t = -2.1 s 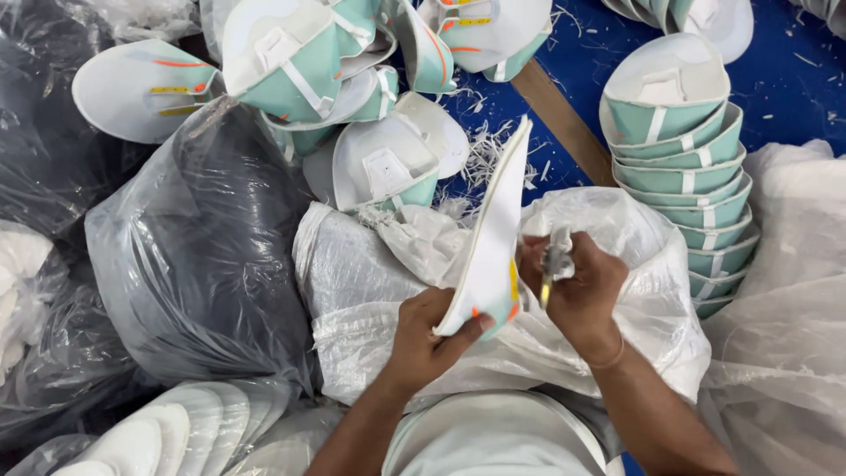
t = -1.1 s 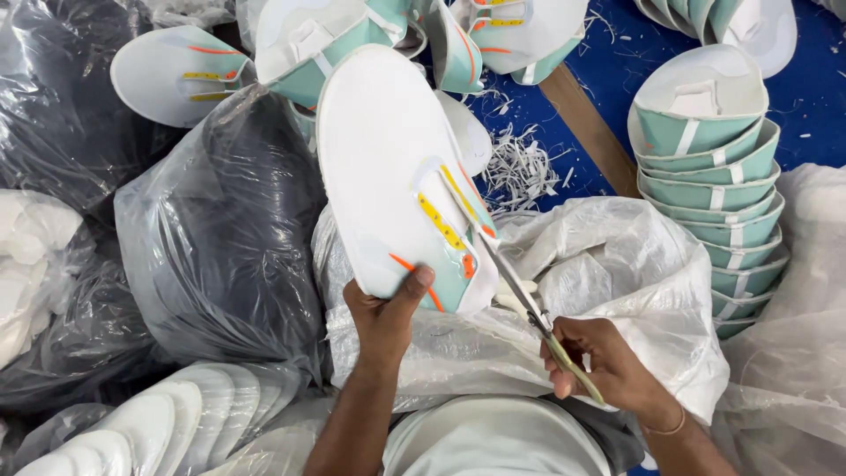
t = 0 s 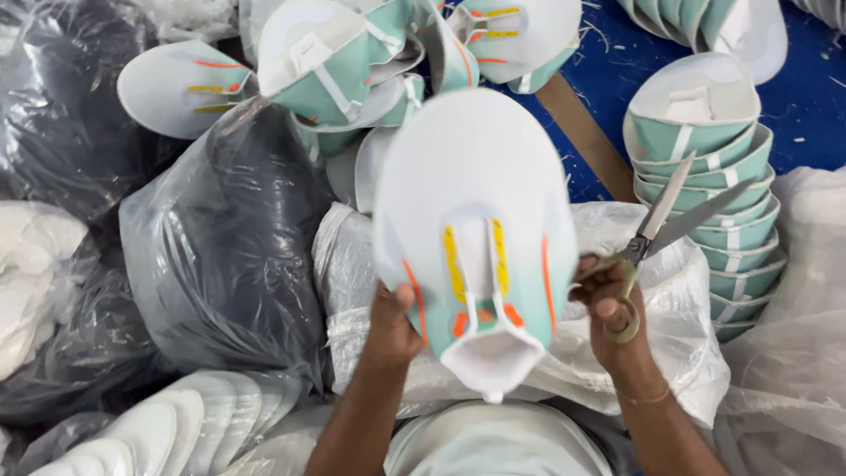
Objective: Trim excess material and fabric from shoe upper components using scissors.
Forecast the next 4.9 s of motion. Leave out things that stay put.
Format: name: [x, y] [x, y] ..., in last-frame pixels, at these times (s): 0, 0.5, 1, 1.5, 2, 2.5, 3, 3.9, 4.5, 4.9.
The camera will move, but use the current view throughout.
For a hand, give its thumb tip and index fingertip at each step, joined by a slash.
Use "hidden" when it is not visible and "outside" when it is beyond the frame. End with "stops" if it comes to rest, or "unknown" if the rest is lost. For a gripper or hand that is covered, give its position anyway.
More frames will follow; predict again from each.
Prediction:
brass-handled scissors: [638, 247] [630, 299] [643, 290] [653, 252] [464, 342] [470, 364] [696, 92] [758, 166] [679, 249] [789, 310]
mint and white shoe upper: [476, 238] [545, 262] [541, 260] [526, 243] [507, 262] [471, 238] [775, 38] [700, 95] stops
mint and white shoe upper: [370, 165] [370, 165] [370, 165] [370, 165] [370, 165] [370, 165] [370, 165] [418, 162] [558, 244] [652, 276]
cream plastic T-shaped piece: [515, 291] [515, 291] [515, 291] [515, 291] [515, 291] [515, 291] [515, 291] [515, 291] [515, 291] [483, 260]
left hand: [407, 290]/[416, 243] [470, 324]/[514, 266] [453, 250]/[490, 235] [444, 295]/[470, 248] [513, 256]/[576, 267] [507, 267]/[556, 276] [574, 376]/[581, 355] [442, 181]/[430, 166] [480, 265]/[487, 239] [483, 240]/[483, 223]
right hand: [608, 310]/[592, 264] [627, 276]/[584, 249] [656, 244]/[600, 223] [645, 287]/[592, 251] [445, 370]/[455, 353] [490, 372]/[490, 329] [723, 120]/[727, 118] [698, 200]/[736, 196] [656, 250]/[630, 211] [732, 288]/[737, 226]

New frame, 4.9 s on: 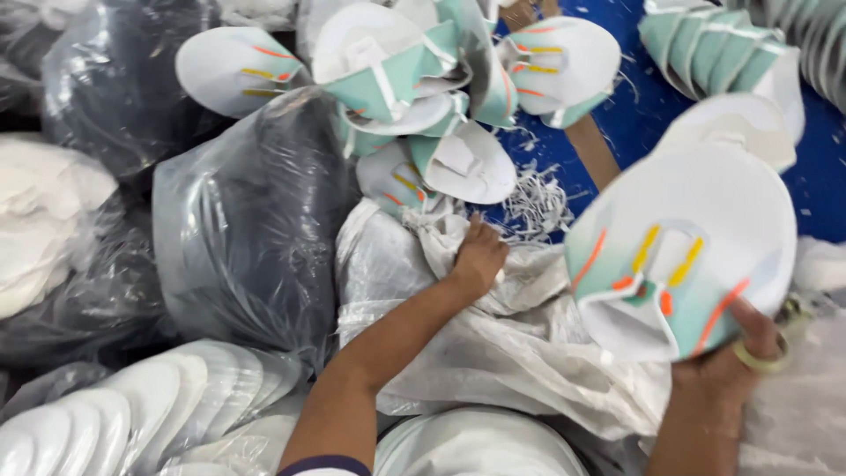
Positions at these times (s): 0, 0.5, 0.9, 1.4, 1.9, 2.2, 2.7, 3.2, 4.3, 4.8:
brass-handled scissors: [783, 331] [774, 327] [645, 244] [679, 269] [639, 297] [579, 308] [646, 293] [686, 280] [629, 283] [600, 229]
mint and white shoe upper: [685, 251] [667, 259] [532, 259] [562, 269] [496, 238] [473, 223] [474, 230] [599, 229] [424, 291] [498, 320]
cream plastic T-shaped piece: [494, 275] [223, 115] [178, 168] hidden hidden hidden hidden hidden hidden hidden
left hand: [492, 260]/[494, 243] [257, 137]/[197, 98] [434, 282]/[474, 257] [459, 274]/[489, 253] [456, 295]/[461, 274] [454, 297]/[456, 288] [405, 266]/[418, 237] [473, 295]/[490, 296] [465, 294]/[482, 285] [484, 293]/[503, 280]
right hand: [733, 305]/[736, 255] [725, 303]/[725, 251] [612, 289]/[585, 265] [640, 299]/[599, 262] [601, 318]/[637, 297] [599, 336]/[621, 321] [583, 326]/[601, 310] [602, 311]/[607, 265] [595, 314]/[590, 311] [548, 261]/[559, 248]

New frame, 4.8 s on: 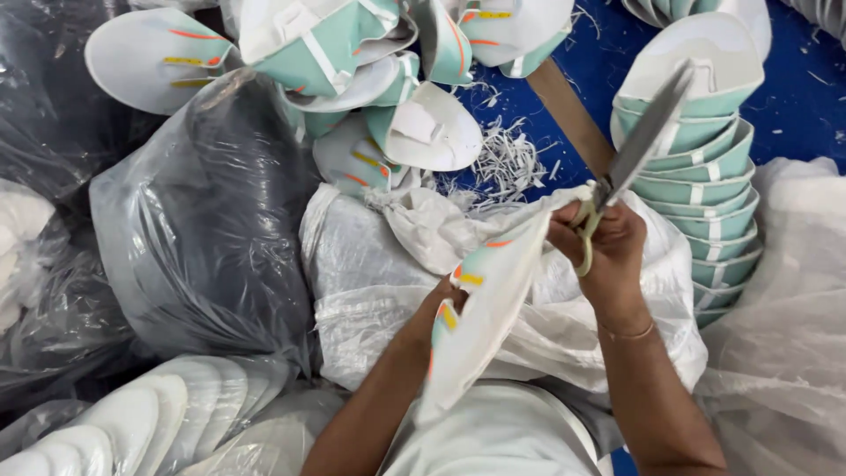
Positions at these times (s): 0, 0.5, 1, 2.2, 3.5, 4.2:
brass-handled scissors: [601, 196] [685, 221] [542, 247] [529, 282] [528, 263] [535, 252]
mint and white shoe upper: [492, 304] [502, 280] [413, 264] [432, 337] [466, 328] [455, 324]
left hand: [478, 267]/[498, 252] [452, 248]/[458, 198] [489, 285]/[521, 181] [394, 301]/[419, 264] [417, 313]/[439, 289] [448, 304]/[467, 287]
right hand: [545, 232]/[557, 217] [646, 245]/[648, 247] [517, 303]/[560, 276] [518, 311]/[554, 284] [529, 281]/[567, 281] [528, 280]/[571, 285]

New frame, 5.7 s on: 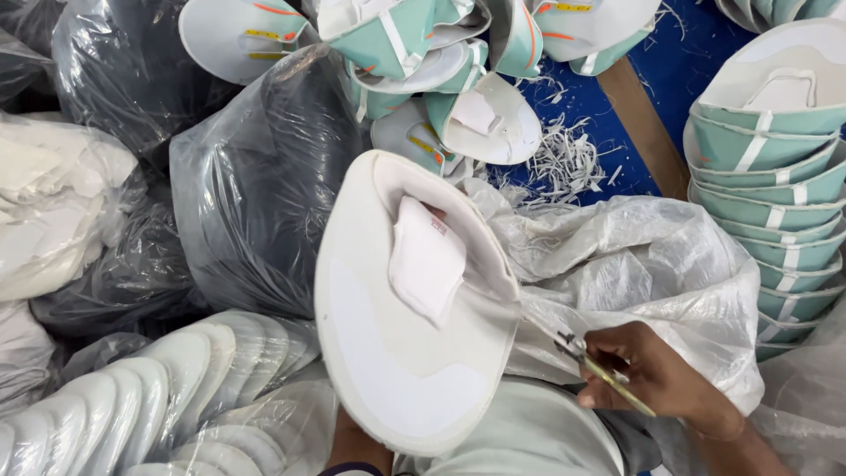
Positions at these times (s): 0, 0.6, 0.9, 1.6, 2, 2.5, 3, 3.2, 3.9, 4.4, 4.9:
brass-handled scissors: [574, 348] [567, 329] [561, 331] [718, 210] [734, 194] [767, 240] [774, 248] [793, 237] outside [802, 228] [762, 240]
mint and white shoe upper: [418, 299] [447, 300] [443, 304] [598, 245] [616, 235] [625, 222] [643, 227] [589, 181] [669, 196] [420, 83] [244, 184]
left hand: [472, 233]/[498, 226] [476, 216]/[503, 214] [539, 170]/[581, 169] [545, 255]/[571, 281] [568, 277]/[584, 301] [533, 245]/[531, 191] [569, 289]/[567, 204] [509, 229]/[510, 185] [548, 284]/[549, 190] [373, 167]/[383, 153] [173, 179]/[172, 190]
right hand: [577, 401]/[604, 381] [574, 366]/[612, 356] [559, 379]/[596, 357] [628, 262]/[651, 210] [664, 235]/[661, 207] [643, 278]/[670, 252] [710, 247]/[700, 215] [717, 237]/[710, 221] [764, 220]/[763, 143] [789, 233]/[768, 217] [776, 223]/[762, 221]

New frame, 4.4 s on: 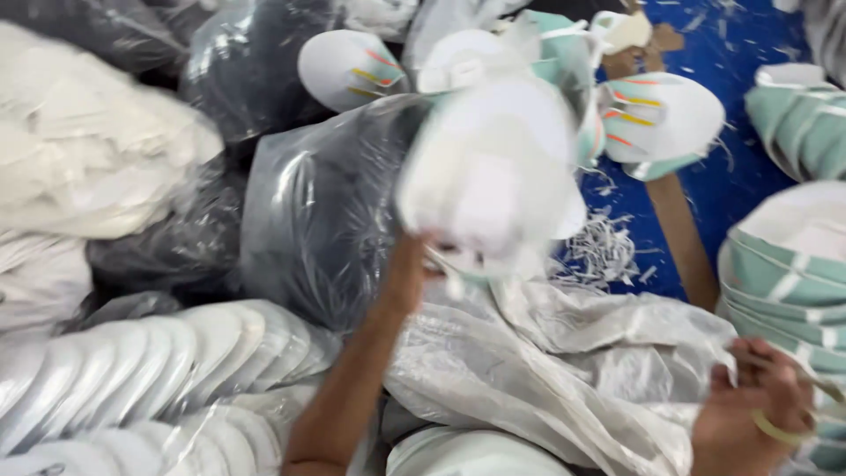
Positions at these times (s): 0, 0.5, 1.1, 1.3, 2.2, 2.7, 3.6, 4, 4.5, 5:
brass-handled scissors: [800, 379] [762, 389] outside outside [769, 342] [813, 403] [596, 392] [586, 381] [598, 380] [585, 369]
mint and white shoe upper: [486, 178] [302, 221] [313, 223] stops
mint and white shoe upper: [469, 59] [469, 59] [469, 59] [481, 98] [642, 234] [674, 327] [426, 359] [438, 370] [445, 386] [472, 401]
left hand: [425, 235]/[433, 225] [245, 201]/[236, 210] [470, 128]/[452, 87] [477, 125]/[485, 114] [487, 267]/[489, 244] [521, 310]/[567, 302] [470, 296]/[478, 280] [445, 327]/[453, 310] [424, 348]/[432, 330] [422, 362]/[431, 342]
right hand: [789, 382]/[769, 363] [775, 375]/[762, 370] [784, 397]/[781, 397] [785, 416]/[793, 408] [686, 333]/[704, 336] [704, 361]/[732, 370] [578, 440]/[617, 402] [567, 426]/[609, 406] [580, 407]/[615, 404] [594, 396]/[620, 392]

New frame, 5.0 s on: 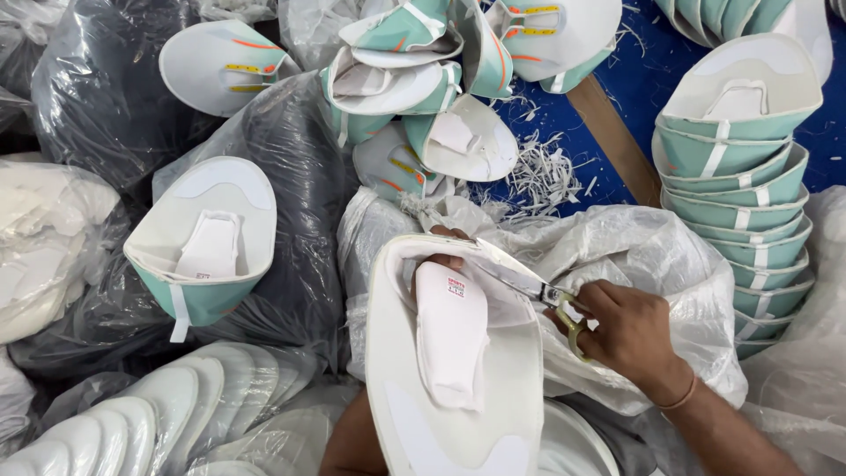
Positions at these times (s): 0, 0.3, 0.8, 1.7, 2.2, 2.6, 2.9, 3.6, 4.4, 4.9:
brass-handled scissors: [551, 296] [553, 294] [568, 288] [585, 275] [580, 260] [666, 228] [661, 240] [590, 264] [620, 264] [629, 274]
mint and white shoe upper: [455, 354] [459, 352] [462, 347] [449, 359] [423, 278] [516, 246] [547, 191] [504, 238] [500, 232] [495, 229]
left hand: [400, 330]/[405, 307] [403, 339]/[407, 315] [411, 343]/[415, 319] [430, 341]/[432, 317] [460, 297]/[461, 273] [479, 294]/[479, 269] [475, 288]/[497, 258] [522, 313]/[503, 306] [456, 273]/[454, 244] [427, 258]/[433, 238]
right hand: [565, 320]/[589, 309] [548, 322]/[588, 306] [558, 316]/[600, 306] [564, 314]/[614, 295] [572, 299]/[612, 297] [601, 262]/[616, 254] [602, 258]/[609, 259] [579, 282]/[620, 292] [592, 297]/[637, 295] [604, 302]/[647, 306]

